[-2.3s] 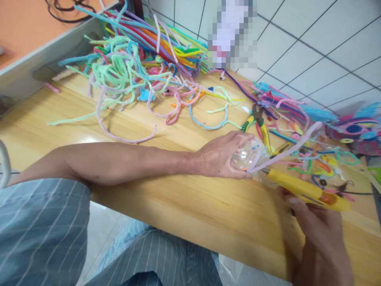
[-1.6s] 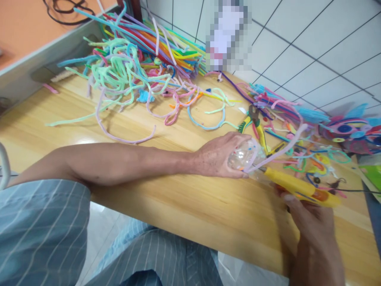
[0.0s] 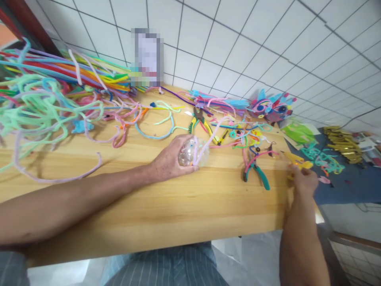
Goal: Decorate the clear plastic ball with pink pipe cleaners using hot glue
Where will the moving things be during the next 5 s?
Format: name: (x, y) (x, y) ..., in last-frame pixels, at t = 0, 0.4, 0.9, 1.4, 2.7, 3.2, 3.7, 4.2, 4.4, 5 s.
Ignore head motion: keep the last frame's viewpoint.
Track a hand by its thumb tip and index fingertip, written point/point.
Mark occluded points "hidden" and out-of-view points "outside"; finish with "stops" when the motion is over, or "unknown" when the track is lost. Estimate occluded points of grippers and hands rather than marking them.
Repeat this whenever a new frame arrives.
pale pink pipe cleaner: (210, 141) (213, 141) (218, 130) (217, 126) (214, 130) (213, 131) (216, 131) stops
yellow hot glue gun: (298, 163) (291, 168) stops
right hand: (295, 163)/(309, 172) (230, 157)/(230, 147) (203, 146)/(207, 151) (201, 145)/(206, 151) (201, 144)/(204, 145) (198, 145)/(201, 146) (197, 145)/(200, 145) (195, 145)/(199, 146) (196, 145)/(200, 146) (198, 144)/(202, 145)

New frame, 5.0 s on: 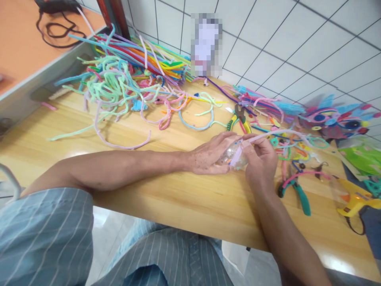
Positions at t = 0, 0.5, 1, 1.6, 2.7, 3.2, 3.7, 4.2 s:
pale pink pipe cleaner: (271, 133) (272, 132) (264, 131) (263, 130) (272, 132) (273, 134) (272, 137) (269, 136)
left hand: (229, 169)/(245, 140) (237, 165)/(246, 143) (235, 168)/(246, 144) (239, 167)/(239, 137) (237, 174)/(244, 138) (241, 167)/(240, 139) (237, 170)/(244, 141) (239, 164)/(242, 141)
right hand: (241, 143)/(245, 145) (239, 144)/(242, 146) (240, 144)/(241, 143) (239, 147)/(242, 144) (239, 149)/(245, 149) (241, 149)/(245, 151) (240, 151)/(245, 149) (237, 152)/(242, 149)

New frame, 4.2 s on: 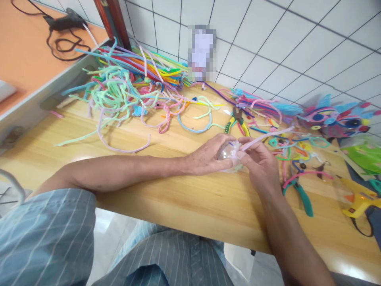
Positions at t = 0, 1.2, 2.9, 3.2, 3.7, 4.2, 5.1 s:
pale pink pipe cleaner: (264, 137) (285, 171) (272, 170) (280, 170) (278, 170) (276, 165) (276, 165)
yellow hot glue gun: (361, 199) (361, 199) (352, 175) (293, 175) (276, 173) stops
left hand: (237, 165)/(239, 143) (232, 167)/(238, 136) (228, 171)/(240, 140) (228, 171)/(239, 141) (231, 171)/(240, 142) stops
right hand: (234, 153)/(239, 150) (244, 159)/(243, 157) (325, 175)/(324, 188) (279, 183)/(273, 190) (266, 183)/(266, 189) (265, 182)/(264, 181) (266, 182)/(265, 178)

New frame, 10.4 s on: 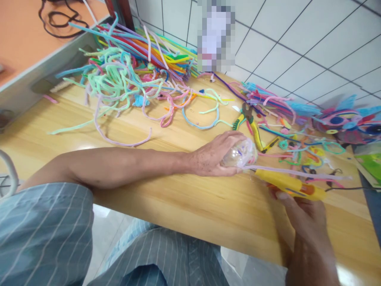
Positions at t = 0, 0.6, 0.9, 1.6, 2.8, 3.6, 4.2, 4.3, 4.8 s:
pale pink pipe cleaner: (295, 172) (295, 174) (294, 171) (295, 174) (293, 171) (294, 171) (286, 169) (287, 171) (289, 172)
yellow hot glue gun: (291, 184) (292, 184) (293, 184) (293, 184) (292, 183) (294, 183) outside outside outside
right hand: (271, 190)/(273, 186) (271, 190)/(274, 186) (273, 190)/(276, 185) (272, 189)/(274, 185) (272, 189)/(273, 186) (275, 188)/(276, 185) (376, 215)/outside (371, 214)/(380, 229) (347, 212)/(359, 219)

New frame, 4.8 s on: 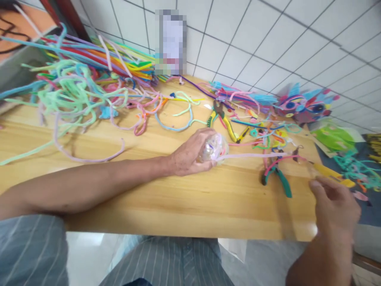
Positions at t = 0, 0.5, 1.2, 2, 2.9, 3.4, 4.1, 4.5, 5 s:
pale pink pipe cleaner: (252, 156) (252, 154) (244, 142) (243, 135) (239, 136) (232, 140) (232, 143) (230, 145) (229, 144)
left hand: (212, 165)/(218, 135) (212, 165)/(219, 136) (213, 163)/(219, 136) (213, 167)/(220, 138) (212, 168)/(219, 144) (214, 175)/(223, 140) (217, 168)/(223, 140) (215, 172)/(224, 146) (219, 170)/(221, 141)
right hand: (306, 179)/(314, 182) (224, 156)/(225, 152) (220, 145)/(223, 147) (216, 144)/(222, 144) (217, 145)/(224, 145) (218, 150)/(223, 144) (220, 148)/(223, 146) (218, 150)/(223, 150) (215, 153)/(225, 149)

